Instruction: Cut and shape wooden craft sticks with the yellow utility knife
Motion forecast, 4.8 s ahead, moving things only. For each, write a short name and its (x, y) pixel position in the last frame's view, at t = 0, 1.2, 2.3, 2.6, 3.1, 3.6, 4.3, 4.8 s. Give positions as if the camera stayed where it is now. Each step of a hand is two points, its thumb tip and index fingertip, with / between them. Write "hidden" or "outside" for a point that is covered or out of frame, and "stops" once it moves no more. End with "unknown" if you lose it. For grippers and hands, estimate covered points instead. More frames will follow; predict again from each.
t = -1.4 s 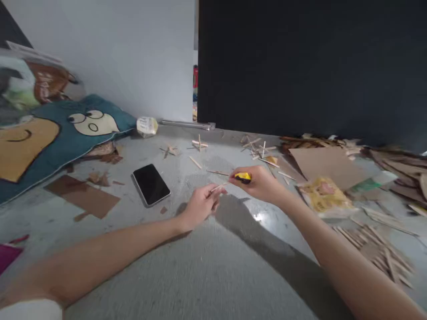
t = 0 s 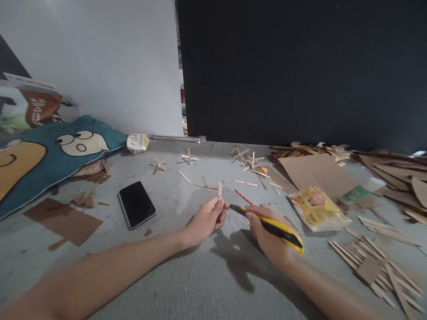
yellow and black utility knife: (270, 226) (254, 242) (255, 244) (254, 245) (255, 242) (257, 233) (255, 226) (253, 237)
wooden craft stick: (220, 194) (223, 200) (224, 201) (223, 202) (222, 201) (221, 199) stops
left hand: (227, 198)/(226, 212) (227, 206)/(222, 220) (225, 200)/(223, 217) (224, 200)/(224, 213) (226, 199)/(222, 213) (225, 196)/(217, 213) (223, 194)/(213, 213) (224, 195)/(218, 208)
right hand: (247, 210)/(244, 209) (239, 225)/(230, 216) (238, 226)/(232, 218) (237, 226)/(234, 220) (236, 224)/(236, 220) (236, 218)/(237, 215) (236, 214)/(236, 211) (237, 224)/(234, 216)

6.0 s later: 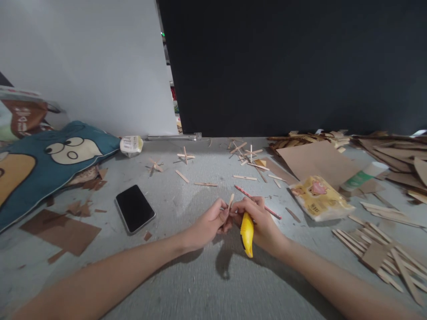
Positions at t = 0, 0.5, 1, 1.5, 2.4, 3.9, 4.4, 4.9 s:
yellow and black utility knife: (248, 232) (248, 235) (245, 239) (268, 229) (263, 224) (258, 227) (259, 220) (262, 219)
wooden craft stick: (230, 206) (230, 207) (217, 195) (218, 192) (217, 195) (220, 197) stops
left hand: (232, 207)/(228, 216) (233, 207)/(228, 217) (221, 195)/(220, 202) (221, 195)/(218, 202) (224, 197)/(227, 204) (228, 203)/(225, 214) (227, 200)/(228, 212) (226, 196)/(228, 203)
right hand: (235, 212)/(232, 216) (235, 214)/(231, 216) (233, 217)/(231, 222) (250, 215)/(242, 209) (245, 214)/(237, 204) (238, 217)/(233, 208) (240, 207)/(236, 203) (243, 208)/(238, 202)

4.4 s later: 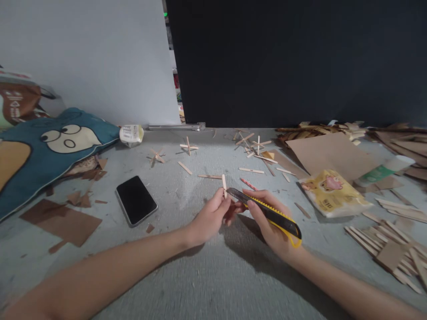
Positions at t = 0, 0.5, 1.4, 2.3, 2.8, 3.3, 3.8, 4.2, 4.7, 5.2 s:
yellow and black utility knife: (268, 215) (272, 214) (271, 208) (269, 203) (287, 209) (260, 227) (260, 235) (260, 240) (257, 237) (266, 225)
wooden craft stick: (225, 189) (227, 188) (226, 188) (226, 186) (229, 191) (238, 199) (235, 215) (235, 216) (235, 215) (231, 195)
left hand: (234, 193)/(233, 205) (232, 189)/(234, 196) (231, 188)/(232, 197) (231, 188)/(227, 200) (234, 191)/(233, 195) (243, 202)/(240, 207) (247, 214)/(235, 219) (243, 215)/(233, 219) (247, 215)/(233, 217) (243, 202)/(230, 201)
right hand: (248, 201)/(243, 197) (251, 202)/(245, 196) (252, 198)/(245, 192) (252, 191)/(243, 189) (265, 191)/(256, 193) (245, 208)/(241, 201) (245, 213)/(240, 212) (245, 214)/(239, 214) (246, 213)/(241, 215) (249, 203)/(248, 207)

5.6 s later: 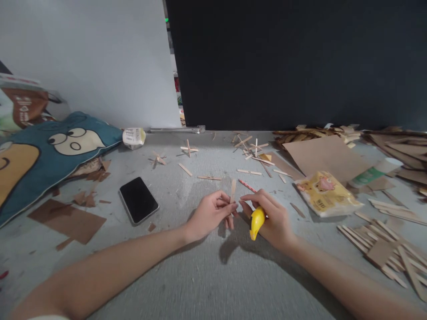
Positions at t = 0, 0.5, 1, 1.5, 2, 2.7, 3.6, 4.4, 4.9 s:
yellow and black utility knife: (257, 222) (258, 223) (258, 225) (259, 224) (277, 227) (260, 223) (263, 225) stops
left hand: (242, 204)/(231, 208) (240, 202)/(230, 198) (240, 202)/(228, 204) (240, 203)/(229, 204) (232, 196)/(225, 204) (233, 195)/(225, 202) (233, 195)/(228, 203) (234, 195)/(230, 202) (235, 197)/(229, 205)
right hand: (244, 203)/(242, 203) (242, 205)/(243, 209) (242, 205)/(239, 205) (243, 204)/(238, 203) (256, 212)/(246, 204) (246, 214)/(238, 201) (246, 211)/(245, 206) (246, 214)/(246, 207) (244, 214)/(245, 207)

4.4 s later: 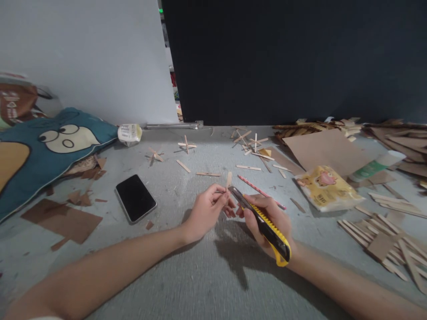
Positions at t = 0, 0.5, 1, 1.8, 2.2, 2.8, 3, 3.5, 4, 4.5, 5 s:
yellow and black utility knife: (263, 224) (262, 225) (263, 225) (256, 226) (251, 229) (251, 230) (262, 230) (262, 230) (258, 231) (261, 231) (262, 220)
left hand: (233, 192)/(228, 199) (234, 194)/(227, 201) (231, 194)/(227, 202) (228, 194)/(226, 202) (228, 195)/(225, 201) (229, 191)/(225, 190) (229, 189)/(225, 189) (233, 193)/(225, 198) (231, 193)/(226, 200) (231, 195)/(226, 201) (231, 192)/(221, 196)
right hand: (245, 210)/(245, 203) (243, 211)/(243, 204) (243, 210)/(243, 203) (241, 212)/(238, 206) (238, 219)/(229, 207) (240, 216)/(226, 207) (245, 212)/(236, 202) (244, 214)/(240, 203) (241, 214)/(234, 205) (239, 211)/(238, 208) (241, 204)/(240, 203)

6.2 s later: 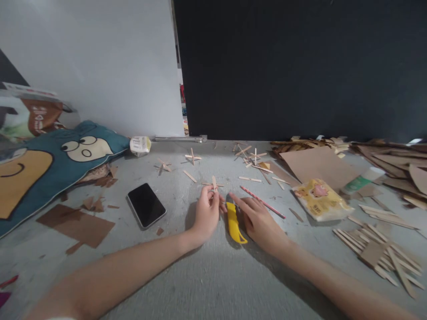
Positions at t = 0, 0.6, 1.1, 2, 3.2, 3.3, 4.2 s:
yellow and black utility knife: (234, 222) (226, 222) (226, 222) (226, 222) (226, 222) (226, 222) (240, 191)
notched wooden craft stick: (250, 179) (249, 178) (225, 189) (223, 193) (249, 186) (250, 185) (263, 181)
right hand: (247, 212)/(228, 196) (250, 178)/(251, 181) (227, 190)/(226, 197) (232, 200)/(243, 200) (249, 185)/(249, 183) (240, 193)/(240, 192) (240, 200)/(236, 191)

